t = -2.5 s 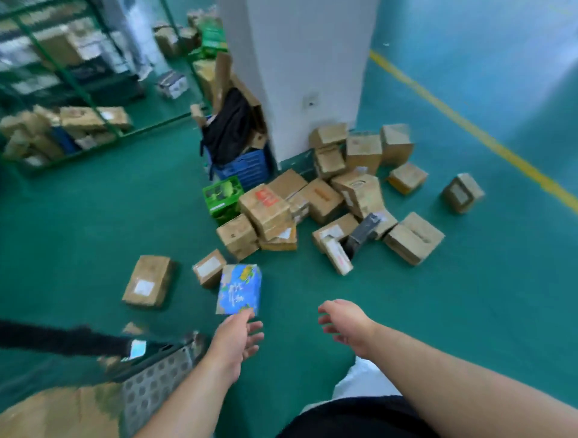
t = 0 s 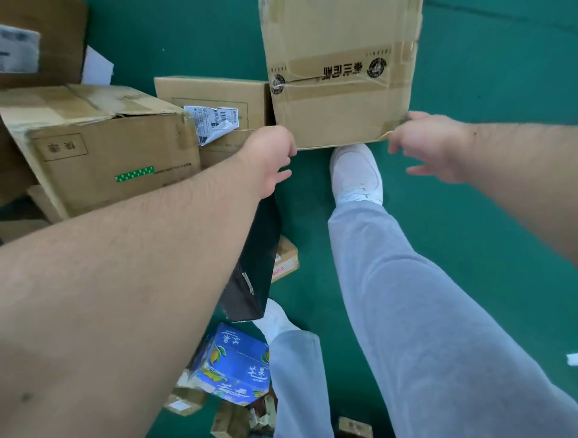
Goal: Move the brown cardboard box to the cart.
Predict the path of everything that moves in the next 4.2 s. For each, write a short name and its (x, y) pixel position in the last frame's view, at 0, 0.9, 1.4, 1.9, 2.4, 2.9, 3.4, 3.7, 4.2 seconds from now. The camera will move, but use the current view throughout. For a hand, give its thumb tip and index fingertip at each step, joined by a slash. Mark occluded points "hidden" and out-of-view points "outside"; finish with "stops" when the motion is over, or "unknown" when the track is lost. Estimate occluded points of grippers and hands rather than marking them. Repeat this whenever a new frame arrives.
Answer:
brown TARANIS cardboard box: (341, 72) hidden hidden hidden outside outside outside outside outside

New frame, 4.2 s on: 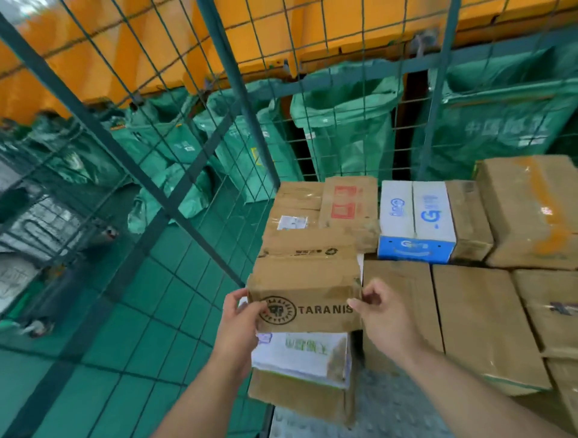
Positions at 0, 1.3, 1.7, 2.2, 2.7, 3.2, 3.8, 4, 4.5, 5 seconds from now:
brown TARANIS cardboard box: (307, 282) (281, 223) (281, 214) (283, 216) (287, 195) (295, 191) (295, 191) (295, 191) hidden hidden
left hand: (264, 306)/(258, 293) (256, 238)/(251, 250) (282, 224)/(292, 237) (286, 237)/(291, 242) (289, 202)/(293, 213) (318, 221)/(322, 230) (402, 394)/(408, 402) outside outside unknown
right hand: (349, 301)/(366, 307) (308, 253)/(310, 259) (300, 244)/(311, 237) (302, 246)/(313, 238) (302, 230)/(307, 224) (343, 284)/(341, 284) (451, 422)/(440, 424) outside unknown

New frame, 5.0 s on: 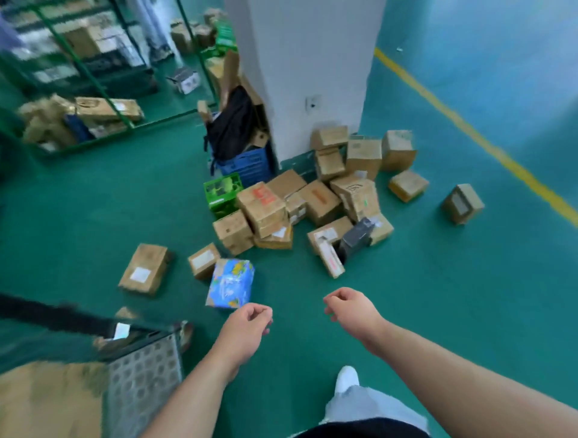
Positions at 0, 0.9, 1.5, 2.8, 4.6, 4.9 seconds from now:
flat brown Beneunder box with white label: (463, 204) (463, 204) (463, 204) (463, 204) hidden outside
left hand: (268, 313)/(272, 317) (356, 164)/(356, 171) (450, 154)/(448, 160) (468, 175)/(475, 174) unknown
right hand: (331, 301)/(326, 306) (394, 220)/(387, 223) (514, 225)/(502, 227) (487, 206)/(486, 212) unknown

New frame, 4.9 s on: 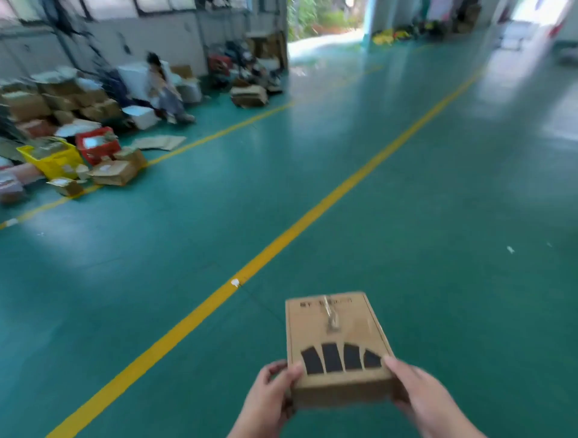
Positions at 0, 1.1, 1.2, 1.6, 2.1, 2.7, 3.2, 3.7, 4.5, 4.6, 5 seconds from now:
flat brown Beneunder box with white label: (338, 348) outside outside outside hidden hidden hidden hidden hidden hidden hidden
left hand: (315, 380)/(299, 373) outside outside outside unknown
right hand: (385, 358)/(379, 371) outside outside unknown

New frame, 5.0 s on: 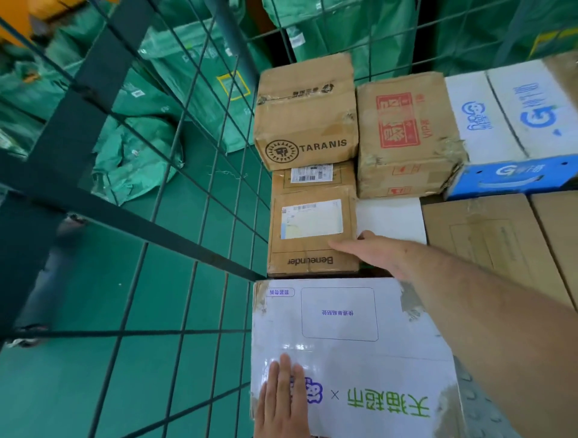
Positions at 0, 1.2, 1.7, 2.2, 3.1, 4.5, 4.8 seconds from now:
flat brown Beneunder box with white label: (312, 230) (391, 96) (432, 66) (422, 60) (528, 72) hidden hidden
left hand: (296, 375)/(296, 359) (280, 313)/(282, 300) (251, 329)/(248, 324) (328, 390)/(293, 349) outside unknown
right hand: (328, 240)/(352, 241) (411, 143)/(436, 141) (458, 84)/(449, 111) (451, 102)/(441, 88) outside unknown

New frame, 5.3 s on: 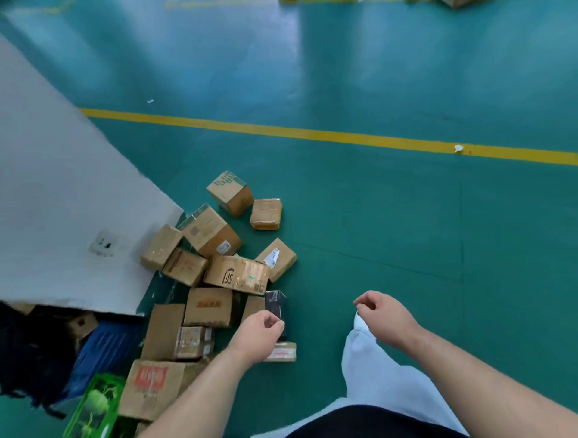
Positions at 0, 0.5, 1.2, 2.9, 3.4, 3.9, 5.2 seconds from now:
brown cardboard box with green pattern: (230, 193) (230, 193) (230, 193) (230, 193) (230, 193) (222, 173) hidden
left hand: (282, 319)/(282, 323) (280, 219)/(280, 223) (262, 143)/(262, 150) (215, 158)/(215, 157) unknown
right hand: (363, 304)/(354, 304) (351, 198)/(345, 204) (325, 123)/(320, 129) (256, 142)/(256, 148) unknown

